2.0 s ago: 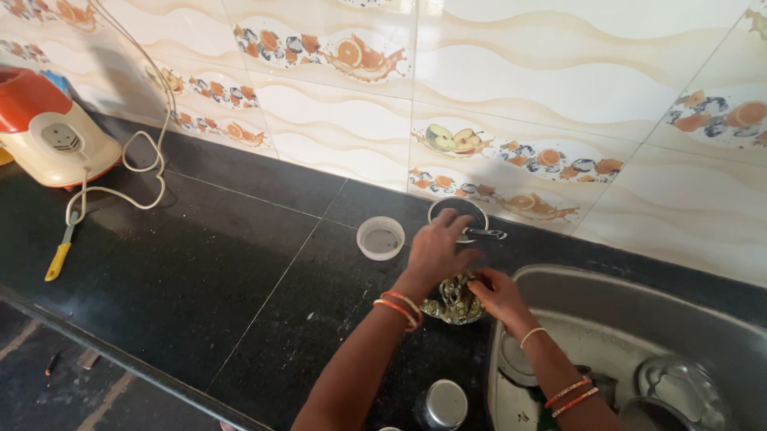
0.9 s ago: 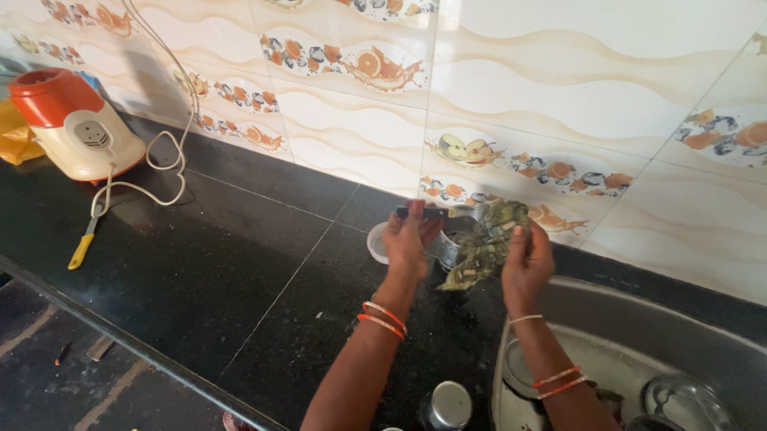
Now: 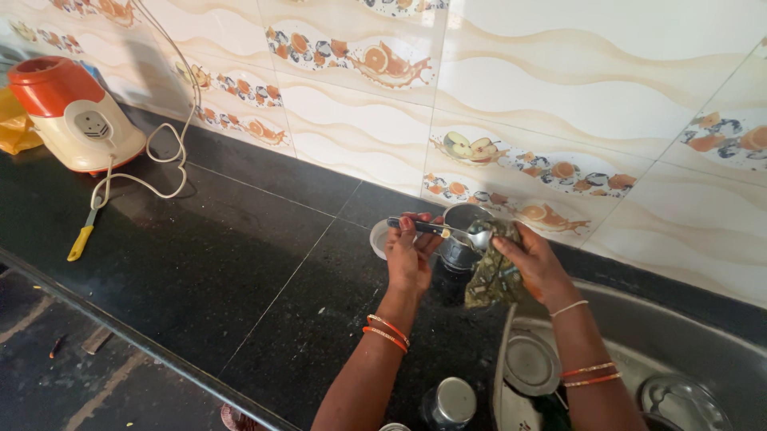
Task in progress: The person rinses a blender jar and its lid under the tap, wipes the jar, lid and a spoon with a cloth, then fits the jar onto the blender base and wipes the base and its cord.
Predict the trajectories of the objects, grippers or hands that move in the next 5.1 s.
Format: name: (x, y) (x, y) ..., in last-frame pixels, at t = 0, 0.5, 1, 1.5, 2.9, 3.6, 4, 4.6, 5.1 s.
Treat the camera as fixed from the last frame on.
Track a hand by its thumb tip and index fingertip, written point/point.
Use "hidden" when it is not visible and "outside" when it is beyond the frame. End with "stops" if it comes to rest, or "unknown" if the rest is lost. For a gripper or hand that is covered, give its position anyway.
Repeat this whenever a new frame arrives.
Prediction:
steel spoon with black handle: (442, 232) (454, 236) (454, 225) (500, 241) (467, 214) (491, 233) (470, 236) (464, 245) (447, 239)
green patterned cloth: (494, 266) (486, 276) (471, 255) (505, 231) (486, 238) (491, 242) (476, 291) (470, 293) (467, 297)
left hand: (402, 218)/(413, 218) (413, 220)/(424, 224) (438, 227)/(438, 224) (480, 285)/(489, 275) (458, 248)/(456, 219) (478, 254)/(483, 235) (468, 216)/(471, 214) (447, 212)/(448, 214) (441, 217)/(446, 215)
right hand: (498, 239)/(496, 221) (507, 231)/(503, 230) (512, 230)/(497, 237) (525, 213)/(528, 206) (495, 241)/(495, 223) (491, 238)/(492, 225) (474, 242)/(470, 243) (465, 257)/(464, 252) (457, 254)/(458, 253)

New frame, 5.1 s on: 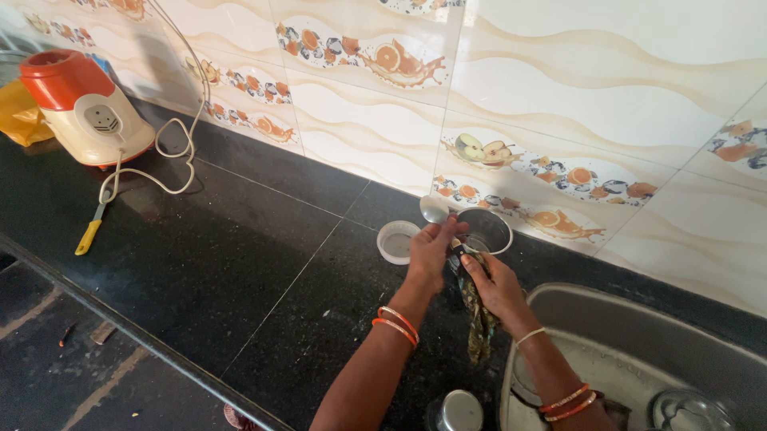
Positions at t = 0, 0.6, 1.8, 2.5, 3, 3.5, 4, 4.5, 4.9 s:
steel spoon with black handle: (457, 244) (412, 234) (365, 247) (362, 254) stops
green patterned cloth: (476, 304) (482, 316) (489, 303) (537, 291) (527, 260) (527, 265) (514, 293) (537, 275) (530, 272)
steel blender jar: (481, 241) (481, 241) (481, 241) (488, 243) (489, 262) (490, 253) (491, 257) (492, 259) (495, 262)
left hand: (451, 222)/(456, 219) (417, 224)/(415, 222) (372, 247)/(356, 222) (479, 243)/(486, 242) (462, 239)/(477, 242) (497, 275)/(507, 261) (499, 267)/(500, 277) (478, 248)/(495, 251) (482, 242)/(494, 249)
right hand: (466, 259)/(468, 259) (473, 259)/(481, 275) (498, 275)/(498, 277) (586, 251)/(577, 253) (566, 240)/(566, 231) (496, 264)/(495, 238) (509, 233)/(505, 240) (480, 308)/(484, 258) (464, 298)/(491, 237)

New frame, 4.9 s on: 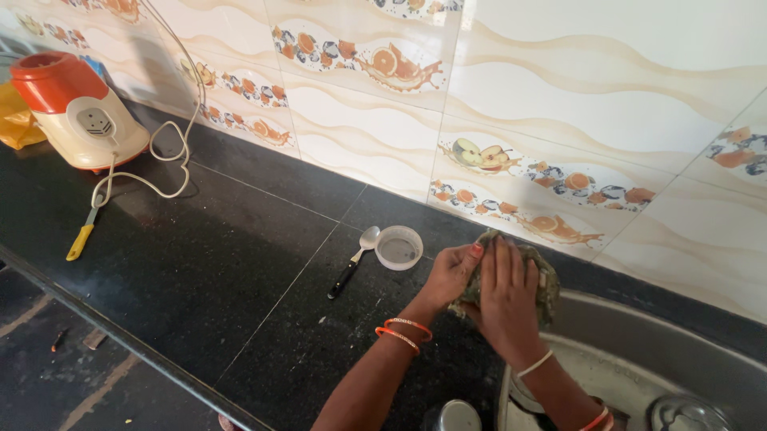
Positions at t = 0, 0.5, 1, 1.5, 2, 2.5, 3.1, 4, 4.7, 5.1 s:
green patterned cloth: (527, 278) (481, 280) (504, 290) (498, 256) (492, 248) (515, 230) (512, 245) (527, 282) (482, 249) (542, 317)
steel blender jar: (491, 269) (497, 290) (508, 246) (491, 223) (491, 235) (504, 269) (471, 252) (484, 258) (479, 271) (503, 288)
left hand: (478, 247)/(491, 254) (457, 250)/(464, 274) (439, 221)/(476, 223) (437, 232)/(465, 228) (445, 230)/(463, 225) (473, 245)/(488, 256) (428, 234)/(452, 234) (441, 238)/(457, 238) (471, 257)/(484, 255) (497, 282)/(504, 276)
right hand: (461, 304)/(488, 243) (486, 280)/(480, 245) (537, 247)/(522, 239) (493, 283)/(501, 259) (480, 272)/(475, 240) (528, 231)/(517, 247) (524, 259)/(519, 232) (536, 255)/(540, 261) (483, 263)/(483, 246) (512, 256)/(504, 267)

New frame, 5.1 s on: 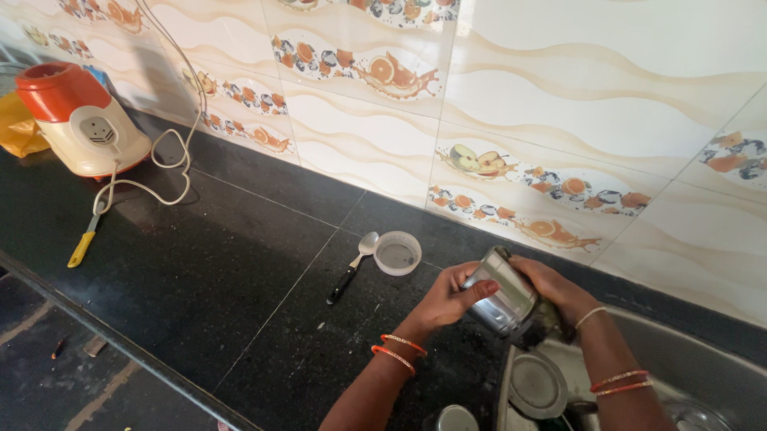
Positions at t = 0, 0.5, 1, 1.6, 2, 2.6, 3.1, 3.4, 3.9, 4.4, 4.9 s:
green patterned cloth: (543, 323) (541, 276) (510, 255) (511, 284) (524, 279) (510, 308) (499, 332) (493, 346) (514, 317) (533, 288) (526, 279)
steel blender jar: (501, 293) (481, 277) (486, 272) (492, 260) (490, 272) (497, 280) (490, 282) (493, 277) (486, 288) (456, 264) (461, 274)
left hand: (495, 287)/(502, 281) (474, 307)/(477, 302) (469, 305)/(476, 299) (480, 269)/(461, 219) (455, 254)/(457, 245) (446, 253)/(468, 244) (442, 242)/(468, 252) (443, 243)/(471, 246) (444, 249)/(463, 257) (411, 249)/(439, 250) (416, 250)/(443, 252)
right hand: (512, 262)/(505, 273) (549, 258)/(545, 252) (513, 272)/(510, 265) (492, 290)/(498, 270) (497, 281)/(496, 258) (484, 305)/(482, 288) (476, 323)/(484, 302) (477, 313)/(477, 301) (516, 337)/(492, 312) (563, 294)/(550, 275) (541, 267)/(545, 256)

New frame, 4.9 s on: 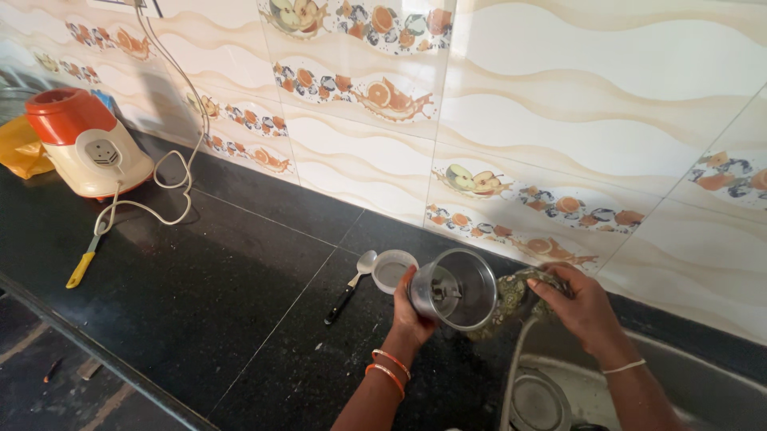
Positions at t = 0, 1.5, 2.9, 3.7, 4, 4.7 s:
green patterned cloth: (518, 295) (521, 323) (512, 336) (513, 295) (506, 308) (477, 355)
steel blender jar: (454, 290) (469, 301) (462, 285) (448, 280) (456, 285) (464, 295)
left hand: (409, 266)/(436, 268) (428, 268)/(448, 272) (413, 262)/(440, 264) (401, 266)/(434, 266) (409, 265)/(438, 266) (424, 266)/(457, 270)
right hand: (532, 282)/(536, 271) (507, 274)/(504, 257) (509, 296)/(515, 295) (541, 287)/(543, 259) (531, 268)/(538, 258) (483, 321)/(449, 286)

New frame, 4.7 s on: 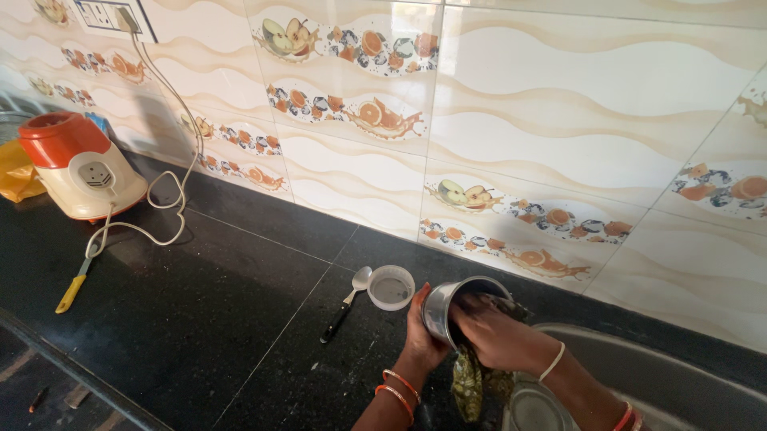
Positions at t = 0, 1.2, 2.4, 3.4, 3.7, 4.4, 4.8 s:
green patterned cloth: (477, 374) (468, 372) (473, 366) (474, 364) (478, 354) (538, 316) (514, 314)
steel blender jar: (463, 312) (462, 315) (465, 311) (468, 311) (468, 310) (442, 305) (450, 308)
left hand: (422, 284)/(455, 288) (421, 284)/(452, 286) (423, 283)/(457, 278) (423, 278)/(443, 276) (421, 280)/(439, 272) (404, 281)/(437, 276) (406, 280)/(443, 278)
right hand: (482, 339)/(447, 304) (468, 342)/(458, 336) (469, 321)/(457, 290) (480, 341)/(474, 332) (468, 335)/(465, 319) (546, 284)/(530, 284) (538, 293)/(539, 281)

